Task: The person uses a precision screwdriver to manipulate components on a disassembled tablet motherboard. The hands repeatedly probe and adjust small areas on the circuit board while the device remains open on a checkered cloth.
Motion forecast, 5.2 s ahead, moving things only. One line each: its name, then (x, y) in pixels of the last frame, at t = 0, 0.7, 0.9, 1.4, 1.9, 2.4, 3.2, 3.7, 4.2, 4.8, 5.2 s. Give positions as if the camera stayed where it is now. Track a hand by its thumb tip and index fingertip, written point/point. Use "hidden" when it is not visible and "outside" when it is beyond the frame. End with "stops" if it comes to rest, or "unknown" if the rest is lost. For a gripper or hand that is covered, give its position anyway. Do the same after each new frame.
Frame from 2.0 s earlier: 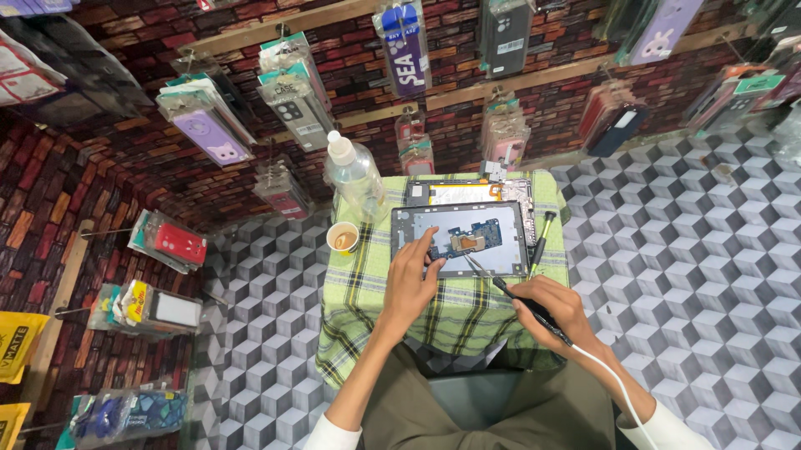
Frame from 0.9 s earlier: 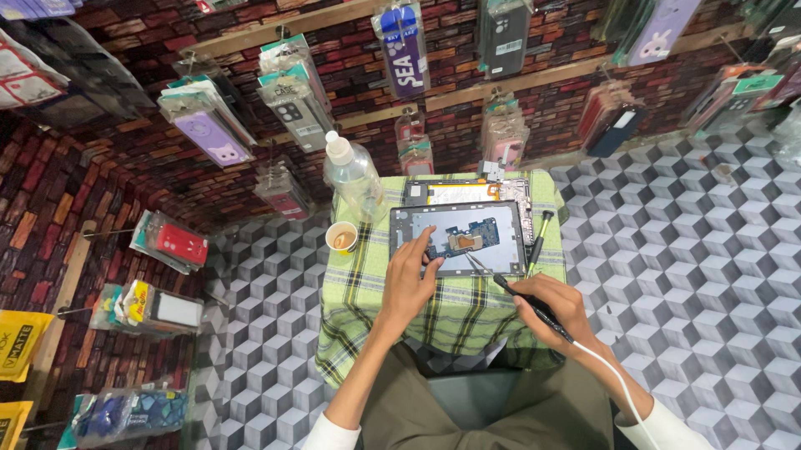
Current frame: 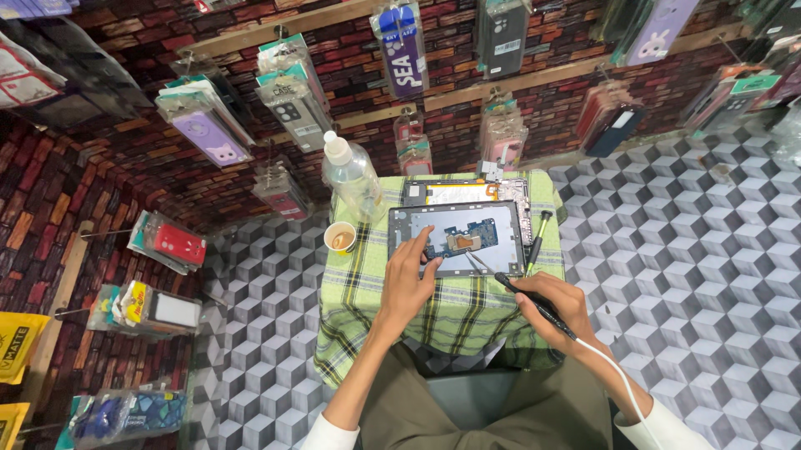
left hand: (438, 262)/(432, 224) (439, 263)/(423, 222) (439, 262)/(422, 224) (459, 265)/(457, 248) outside outside (448, 269)/(434, 232) (450, 266)/(438, 233) (448, 261)/(440, 234) stops

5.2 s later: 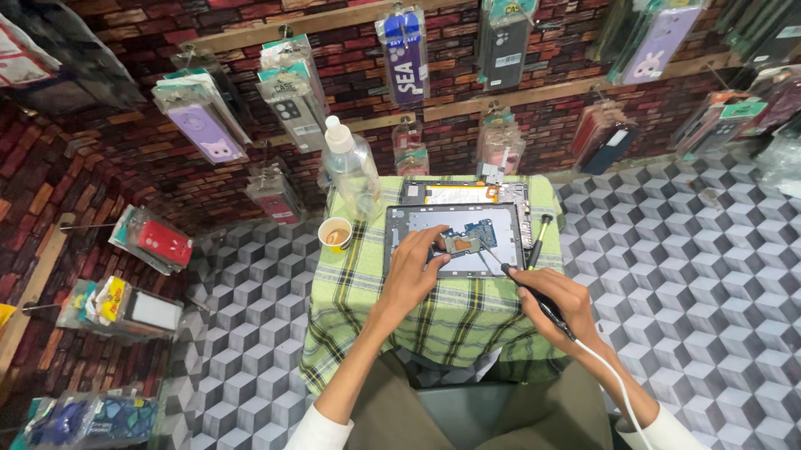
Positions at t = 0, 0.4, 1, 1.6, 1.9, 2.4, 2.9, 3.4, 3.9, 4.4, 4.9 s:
right hand: (524, 291)/(515, 270) (523, 294)/(515, 272) (521, 293)/(513, 272) (521, 294)/(515, 271) (522, 295)/(516, 271) (524, 293)/(517, 270) (531, 287)/(533, 263) (534, 287)/(534, 271) stops

